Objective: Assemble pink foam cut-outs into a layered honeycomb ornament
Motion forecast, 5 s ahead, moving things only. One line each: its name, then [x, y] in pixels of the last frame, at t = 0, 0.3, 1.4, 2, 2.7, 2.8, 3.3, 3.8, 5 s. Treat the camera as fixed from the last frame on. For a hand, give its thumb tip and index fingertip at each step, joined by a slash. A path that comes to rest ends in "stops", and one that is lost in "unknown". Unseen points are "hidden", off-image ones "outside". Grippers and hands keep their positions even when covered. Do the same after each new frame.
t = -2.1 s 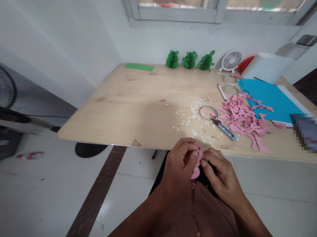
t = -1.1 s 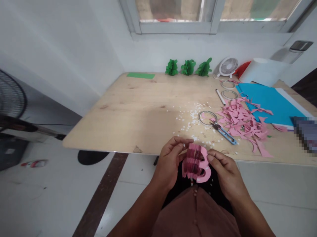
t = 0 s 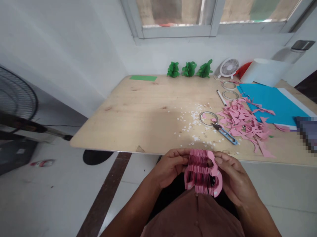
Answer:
pink layered honeycomb ornament: [203, 173] [205, 175] [206, 174] [206, 172] [209, 175] [209, 176] [208, 176] [206, 174] [205, 171]
left hand: [193, 161]/[197, 154] [193, 164]/[199, 157] [201, 161]/[201, 158] [205, 159]/[206, 158] [207, 164]/[209, 156] [207, 165]/[208, 155] [207, 166]/[206, 154] [208, 164]/[204, 152] [207, 161]/[199, 161]
right hand: [215, 158]/[210, 158] [216, 159]/[214, 161] [215, 160]/[211, 160] [212, 160]/[208, 157] [217, 160]/[215, 164] [217, 159]/[214, 162] [217, 159]/[212, 161] [214, 160]/[207, 160] [210, 162]/[204, 161]

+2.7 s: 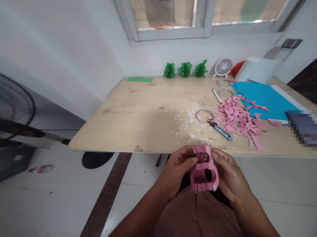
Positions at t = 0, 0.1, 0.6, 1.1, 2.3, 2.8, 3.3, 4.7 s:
pink layered honeycomb ornament: [204, 169] [204, 170] [202, 170] [202, 168] [200, 165] [199, 165] [200, 165] [200, 162]
left hand: [201, 158]/[203, 150] [201, 158]/[203, 150] [201, 159]/[201, 149] [202, 158]/[199, 147] [202, 155]/[194, 156] stops
right hand: [211, 153]/[209, 158] [211, 153]/[208, 156] [211, 153]/[207, 155] [209, 154]/[202, 155] [204, 157]/[199, 156] stops

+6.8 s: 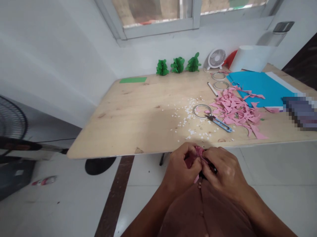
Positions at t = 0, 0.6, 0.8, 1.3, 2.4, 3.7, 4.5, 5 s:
pink layered honeycomb ornament: [199, 156] [197, 155] [197, 155] [195, 157] [197, 158] [195, 153] [195, 151] [197, 148]
left hand: [197, 160]/[198, 161] [197, 163]/[198, 162] [198, 161]/[197, 161] [196, 150]/[191, 150] [196, 156]/[193, 147] [197, 154]/[191, 140] [196, 155]/[187, 145] [194, 154]/[196, 153]
right hand: [206, 160]/[204, 167] [204, 161]/[203, 168] [203, 160]/[202, 165] [199, 157]/[196, 154] [201, 151]/[197, 153] [201, 158]/[196, 150] [202, 157]/[197, 148] [202, 156]/[198, 148]

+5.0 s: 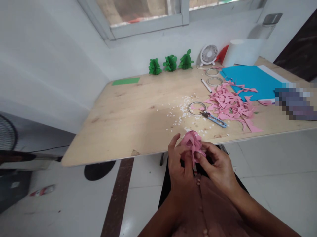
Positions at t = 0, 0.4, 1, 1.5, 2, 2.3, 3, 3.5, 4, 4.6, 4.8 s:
left hand: [189, 152]/[191, 151] [190, 153]/[190, 149] [191, 153]/[191, 149] [189, 154]/[191, 149] [193, 155]/[192, 148] [196, 157]/[192, 149] [190, 152]/[192, 148] stops

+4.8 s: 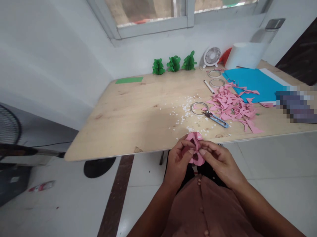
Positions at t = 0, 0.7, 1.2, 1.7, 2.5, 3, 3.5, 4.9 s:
left hand: [195, 150]/[195, 150] [196, 148]/[199, 149] [196, 154]/[202, 147] [194, 155]/[198, 149] [192, 155]/[200, 153] stops

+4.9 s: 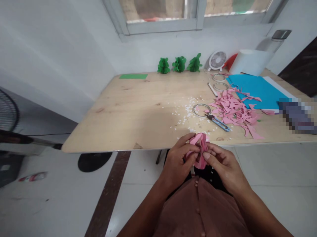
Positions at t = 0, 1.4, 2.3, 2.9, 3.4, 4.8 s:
pink layered honeycomb ornament: [199, 150] [202, 152] [203, 155] [203, 158] [201, 162] [195, 175]
left hand: [194, 154]/[202, 153] [198, 156]/[208, 157] [196, 150]/[202, 147] [200, 144]/[203, 145] [199, 145]/[200, 147] [196, 153]/[199, 159]
right hand: [202, 153]/[196, 148] [203, 158]/[200, 156] [204, 155]/[198, 152] [204, 158]/[198, 153] [202, 160]/[197, 159] [202, 171]/[203, 178]

